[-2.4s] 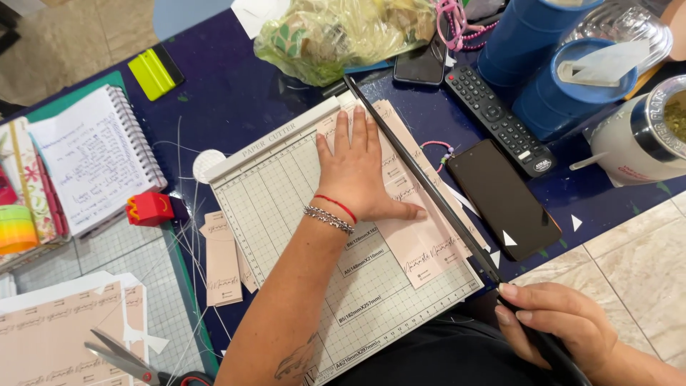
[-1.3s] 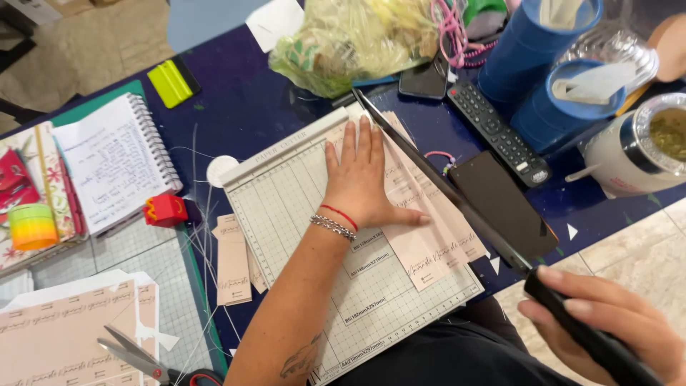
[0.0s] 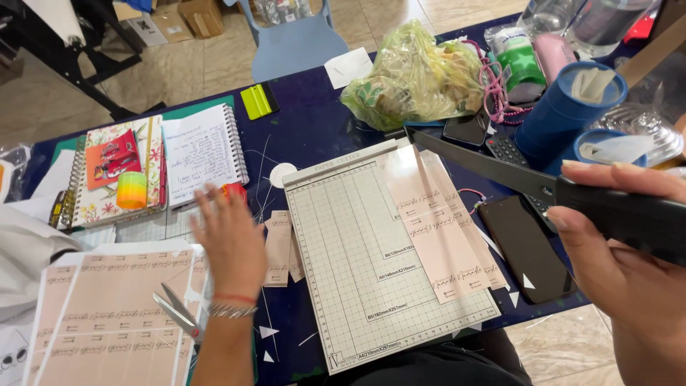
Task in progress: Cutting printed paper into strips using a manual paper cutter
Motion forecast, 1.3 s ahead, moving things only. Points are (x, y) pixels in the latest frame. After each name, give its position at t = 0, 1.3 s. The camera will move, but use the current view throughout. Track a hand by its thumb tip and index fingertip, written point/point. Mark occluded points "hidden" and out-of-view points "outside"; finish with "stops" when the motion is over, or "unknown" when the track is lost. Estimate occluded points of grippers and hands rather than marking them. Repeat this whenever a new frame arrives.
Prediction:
left hand: (259, 221)/(251, 209) (325, 235)/(329, 223)

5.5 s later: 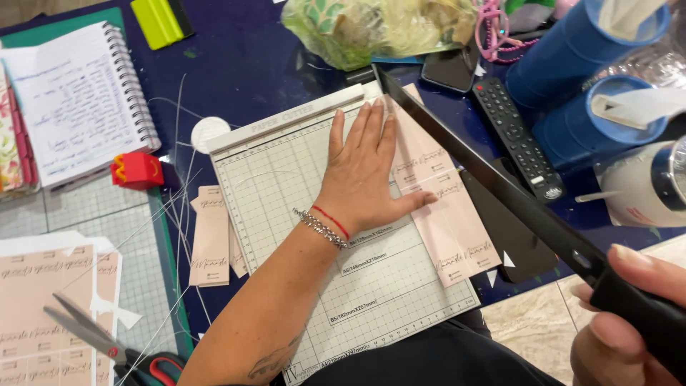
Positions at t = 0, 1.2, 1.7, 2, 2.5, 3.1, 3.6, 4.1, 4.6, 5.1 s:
paper cutter blade arm with black handle: hidden (532, 244) (469, 245) (462, 238) (562, 292) (608, 277) (502, 276) (471, 238) (464, 235) (463, 234)
pink printed paper piece: (437, 193) (439, 195) (440, 193) (433, 201) (428, 204) (426, 205) (424, 182) (421, 177) stops
left hand: (437, 197)/(393, 115) (439, 219)/(393, 119) (441, 217)/(396, 120) (442, 218)/(396, 119) (432, 231)/(409, 156) (443, 271)/(407, 203) (452, 261)/(413, 193) (453, 259)/(414, 187) stops

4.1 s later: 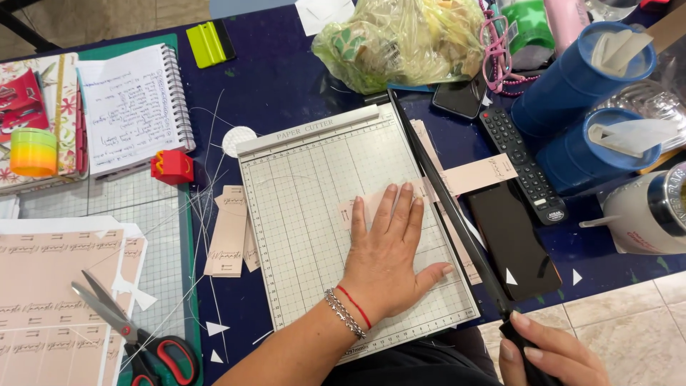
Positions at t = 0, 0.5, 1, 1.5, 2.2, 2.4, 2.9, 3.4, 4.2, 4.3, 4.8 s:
paper cutter blade arm with black handle: (469, 244) (464, 242) (463, 241) (461, 242) (466, 243) (466, 244) (437, 185) stops
pink printed paper piece: (427, 189) (426, 190) (425, 190) (425, 191) (426, 195) (383, 206) (392, 228) (393, 313) (361, 246) (365, 243) (379, 237)
pink printed paper strip: hidden hidden hidden hidden hidden (480, 185) (480, 185) (433, 209) (356, 247) (362, 243) (380, 234)
left hand: (453, 267)/(420, 198) (453, 269)/(418, 195) (453, 268)/(418, 195) (454, 268)/(419, 196) (455, 267)/(421, 195) (456, 268)/(421, 195) (457, 293)/(432, 223) (413, 355)/(416, 357) (199, 214)/(222, 179) (208, 213)/(228, 177) (208, 219)/(204, 194)
right hand: (502, 342)/(530, 354) (496, 344)/(525, 355) (495, 344)/(525, 355) (494, 345)/(524, 355) (498, 349)/(529, 352) (496, 347)/(527, 353) (528, 249)/(513, 220) (496, 185)/(482, 172) (379, 264)/(362, 245) (386, 262)/(368, 242) (404, 253)/(386, 231)

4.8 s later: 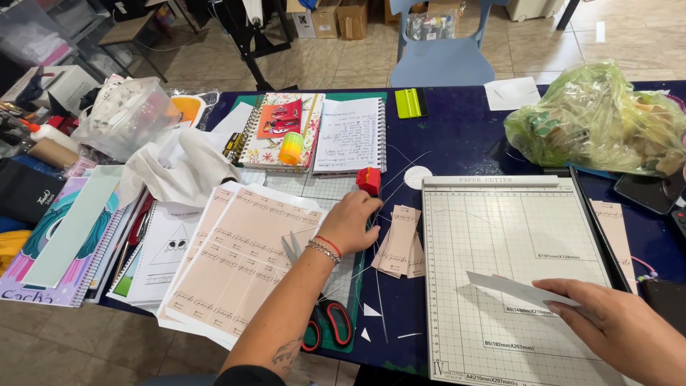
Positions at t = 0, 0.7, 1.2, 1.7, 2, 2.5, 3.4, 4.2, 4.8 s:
pink printed paper piece: (517, 293) (485, 255) (509, 275) stops
pink printed paper strip: (525, 287) (476, 253) (486, 272) stops
stack of pink printed strips: (401, 242) (401, 242) (392, 241) (393, 242) (395, 252) (400, 253) (401, 253) (395, 260) (388, 274)
left hand: (380, 225)/(381, 206) (373, 220)/(378, 218) (364, 223)/(366, 225) (318, 223)/(323, 222) (311, 229)/(308, 225) (312, 243)/(304, 229) (363, 293)/(379, 289) (391, 322)/(382, 296) (359, 315)/(354, 286)
right hand: (557, 310)/(538, 285) (545, 315)/(501, 268) (383, 293)/(389, 248) (396, 255)/(391, 243) (399, 229)/(377, 239) (409, 228)/(388, 232) (405, 233)/(390, 236) (413, 246)/(385, 242) (392, 255)/(391, 257)

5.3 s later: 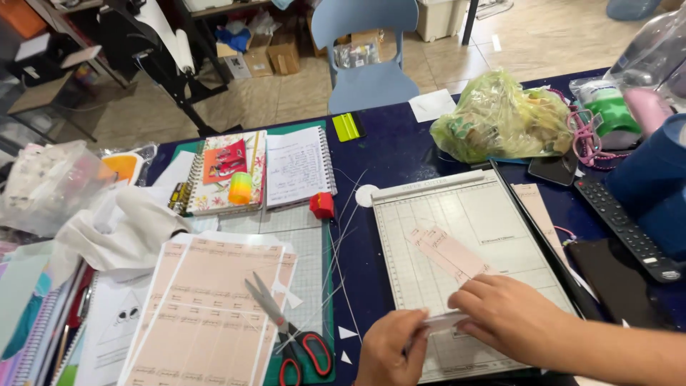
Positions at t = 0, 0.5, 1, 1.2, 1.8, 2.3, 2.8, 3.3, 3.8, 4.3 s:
paper cutter blade arm with black handle: (550, 255) (550, 255) (550, 255) (550, 255) (550, 255) (550, 255) (550, 255) (602, 278) (679, 282) (649, 238)
pink printed paper piece: (457, 253) (457, 253) (458, 286) (473, 340) (508, 316) (501, 281) (497, 262) (478, 272) (513, 286) (513, 286)
pink printed paper strip: (437, 255) (437, 255) (444, 285) (456, 340) (469, 330) hidden hidden hidden hidden hidden
stack of pink printed strips: (442, 318) (449, 333) (345, 303) (364, 312) (448, 332) (397, 165) (406, 166) stops
left hand: (422, 331)/(422, 314) (430, 341)/(437, 317) (347, 324)/(346, 301) (370, 331)/(366, 304) (454, 339)/(474, 317) (393, 177)/(392, 158) (404, 154)/(399, 143) (503, 303)/(507, 270) (552, 259)/(541, 223) (532, 184)/(542, 191)
right hand: (458, 326)/(456, 312) (474, 347)/(448, 317) (481, 367)/(461, 305) (539, 379)/(486, 356) (531, 356)/(505, 339) (550, 286)/(517, 248) (471, 320)/(453, 282) outside/(601, 339) outside outside

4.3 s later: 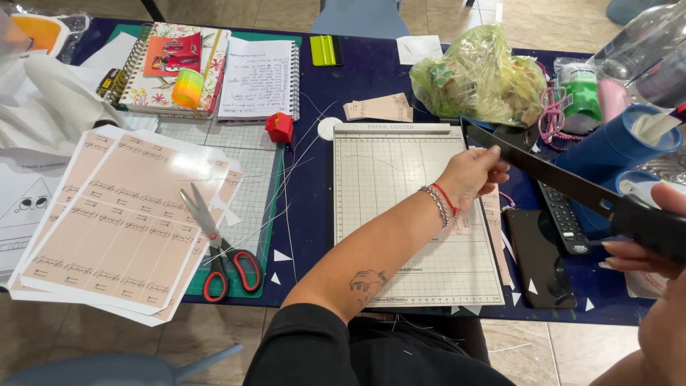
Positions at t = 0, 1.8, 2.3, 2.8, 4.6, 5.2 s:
paper cutter blade arm with black handle: (590, 198) hidden hidden (497, 231) hidden outside
pink printed paper piece: (459, 220) (445, 214) (443, 218) (443, 216) (465, 158) hidden
left hand: (495, 148)/(503, 157) (504, 296)/(486, 229) (503, 297)/(486, 229) (503, 297)/(486, 228) (441, 194)/(448, 185) (482, 164)/(487, 168)

